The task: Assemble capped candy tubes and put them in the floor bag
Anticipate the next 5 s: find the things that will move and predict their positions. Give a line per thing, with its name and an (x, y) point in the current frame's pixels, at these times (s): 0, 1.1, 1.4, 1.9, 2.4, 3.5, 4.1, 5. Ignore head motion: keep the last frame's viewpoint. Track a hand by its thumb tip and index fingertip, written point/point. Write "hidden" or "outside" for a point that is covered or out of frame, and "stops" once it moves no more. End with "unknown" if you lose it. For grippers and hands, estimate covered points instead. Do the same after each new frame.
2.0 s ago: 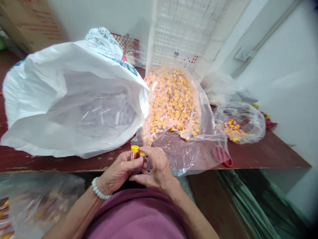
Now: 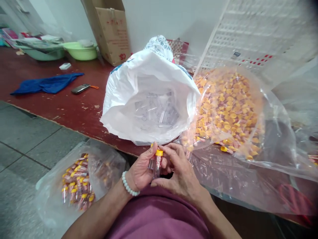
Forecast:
candy with yellow cap: hidden (157, 162) (160, 160) (174, 164) (175, 165) (176, 141) (172, 152) (183, 159)
clear plastic tubes: hidden hidden hidden hidden (137, 112) (157, 143) (166, 155) (177, 159)
left hand: (157, 142)/(165, 156) (86, 163)/(83, 165) (81, 150)/(75, 145) (141, 117)/(148, 116) (137, 114)/(140, 108) (166, 151)/(169, 145) (174, 159)/(173, 154) (189, 167)/(189, 160)
right hand: (153, 183)/(159, 147) (152, 163)/(155, 153) (156, 161)/(159, 153) (175, 163)/(174, 156) (176, 163)/(175, 157) (177, 143)/(180, 136) (186, 164)/(187, 152) (205, 155)/(206, 149)

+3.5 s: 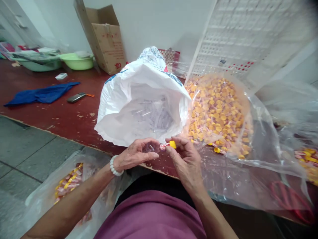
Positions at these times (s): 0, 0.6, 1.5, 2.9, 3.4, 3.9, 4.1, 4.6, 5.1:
candy with yellow cap: (168, 145) (166, 156) (177, 162) (105, 172) hidden hidden hidden hidden hidden
clear plastic tubes: (151, 147) (160, 159) (172, 163) (107, 174) hidden hidden hidden hidden hidden
candy with yellow cap: hidden hidden (197, 157) (114, 169) hidden hidden hidden hidden hidden
candy with yellow cap: hidden hidden hidden hidden hidden hidden (192, 151) (202, 155) (199, 157)
left hand: (160, 155)/(162, 149) (167, 163)/(167, 158) (183, 170)/(183, 163) (120, 177)/(121, 172) (83, 167)/(80, 166) (135, 132)/(146, 128) (141, 129)/(150, 126) (144, 128)/(147, 125) (145, 127)/(150, 126)
right hand: (169, 146)/(172, 140) (179, 167)/(179, 155) (197, 157)/(198, 151) (187, 147)/(190, 135) (197, 144)/(199, 138) (186, 153)/(186, 152) (191, 152)/(189, 150) (201, 154)/(201, 152) (201, 156)/(202, 153)

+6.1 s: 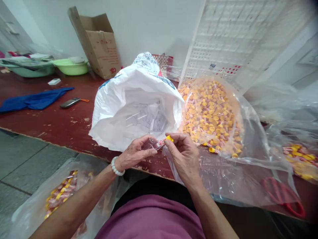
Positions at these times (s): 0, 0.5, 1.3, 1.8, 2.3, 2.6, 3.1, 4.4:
candy with yellow cap: (165, 141) (170, 164) (171, 164) (155, 164) (162, 169) (165, 169) (173, 179) (74, 190)
clear plastic tube: (156, 144) (164, 160) (171, 169) (155, 168) (161, 172) (164, 172) (170, 182) (74, 199)
clear plastic tube: hidden hidden (187, 160) (163, 167) (168, 172) (173, 173) (179, 186) (85, 192)
candy with yellow cap: hidden hidden hidden hidden (196, 158) (177, 168) (183, 185) (85, 183)
left hand: (157, 150)/(158, 145) (177, 172)/(177, 165) (182, 179)/(183, 167) (170, 169)/(171, 165) (175, 178)/(174, 169) (179, 182)/(178, 176) (184, 197)/(178, 193) (90, 186)/(93, 185)
right hand: (167, 141)/(169, 138) (176, 137)/(176, 130) (190, 161)/(193, 159) (185, 160)/(182, 157) (190, 155)/(191, 153) (182, 167)/(182, 167) (190, 152)/(186, 147) (128, 200)/(132, 161)

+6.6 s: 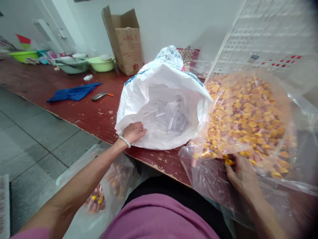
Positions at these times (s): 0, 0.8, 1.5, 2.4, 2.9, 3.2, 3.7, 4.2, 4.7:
clear plastic tubes: (141, 129) (143, 124) (191, 172) (192, 175) (191, 177) (193, 182) (98, 175) hidden hidden
candy with yellow cap: hidden hidden (210, 164) (198, 174) (195, 174) (197, 181) (101, 170) hidden hidden
candy with yellow cap: hidden hidden (218, 189) (220, 157) (204, 178) (206, 185) hidden hidden hidden
left hand: (146, 128)/(142, 129) (150, 129)/(147, 121) (197, 181)/(198, 173) (200, 181)/(201, 176) (200, 182)/(200, 182) (200, 191)/(204, 188) (102, 164)/(106, 171) (92, 160)/(89, 160) (158, 123)/(166, 121)
right hand: (226, 161)/(225, 155) (212, 158)/(213, 153) (213, 166)/(212, 158) (225, 157)/(226, 147) (224, 158)/(219, 151) (216, 148)/(212, 137) unknown

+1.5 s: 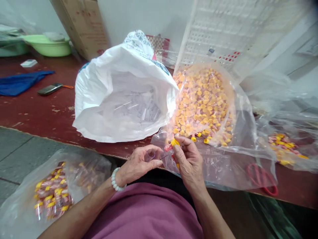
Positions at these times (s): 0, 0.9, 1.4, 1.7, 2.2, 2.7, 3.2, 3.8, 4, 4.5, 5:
clear plastic tubes: (158, 155) (160, 158) (160, 160) (163, 164) (56, 183) hidden hidden hidden hidden hidden hidden
candy with yellow cap: (172, 145) (166, 156) (164, 156) (166, 162) (61, 177) hidden hidden hidden hidden hidden hidden
candy with yellow cap: (177, 164) (179, 138) (170, 158) (173, 163) hidden hidden hidden hidden hidden hidden hidden
clear plastic tubes: hidden hidden hidden hidden hidden hidden hidden (131, 115) (127, 113) (130, 127) (154, 148)
candy with yellow cap: hidden hidden hidden hidden hidden hidden hidden hidden hidden (195, 138) (166, 146)
left hand: (162, 162)/(164, 155) (167, 162)/(168, 158) (168, 162)/(167, 163) (168, 170)/(172, 167) (60, 170)/(69, 176) (47, 169)/(44, 170) (129, 115)/(137, 112) (132, 120)/(132, 117) (131, 118)/(131, 115) (139, 131)/(140, 125) (164, 157)/(165, 149)
right hand: (174, 146)/(174, 140) (181, 137)/(184, 128) (181, 137)/(178, 132) (176, 130)/(175, 122) unknown

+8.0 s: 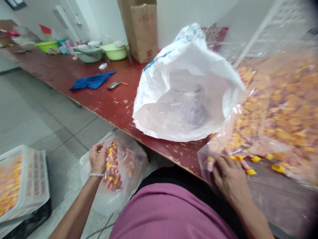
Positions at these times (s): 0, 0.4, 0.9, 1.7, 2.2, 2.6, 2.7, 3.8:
clear plastic tubes: hidden hidden hidden (172, 105) (188, 105) (206, 142) (206, 146) (214, 152)
candy with yellow cap: hidden (225, 159) (232, 162) (239, 162) (247, 159) (224, 144) (223, 146) (221, 152)
left hand: (109, 146)/(107, 143) (160, 113)/(165, 110) (167, 112)/(165, 108) (174, 107)/(173, 105) (194, 103)/(191, 99) (210, 129)/(212, 129) (211, 134)/(213, 133) (215, 138)/(218, 139)
right hand: (215, 163)/(213, 158) (225, 163)/(224, 157) (232, 163)/(233, 158) (241, 164)/(239, 158) (249, 164)/(250, 156) (226, 150)/(238, 139) (237, 153)/(257, 137) (263, 184)/(271, 178)

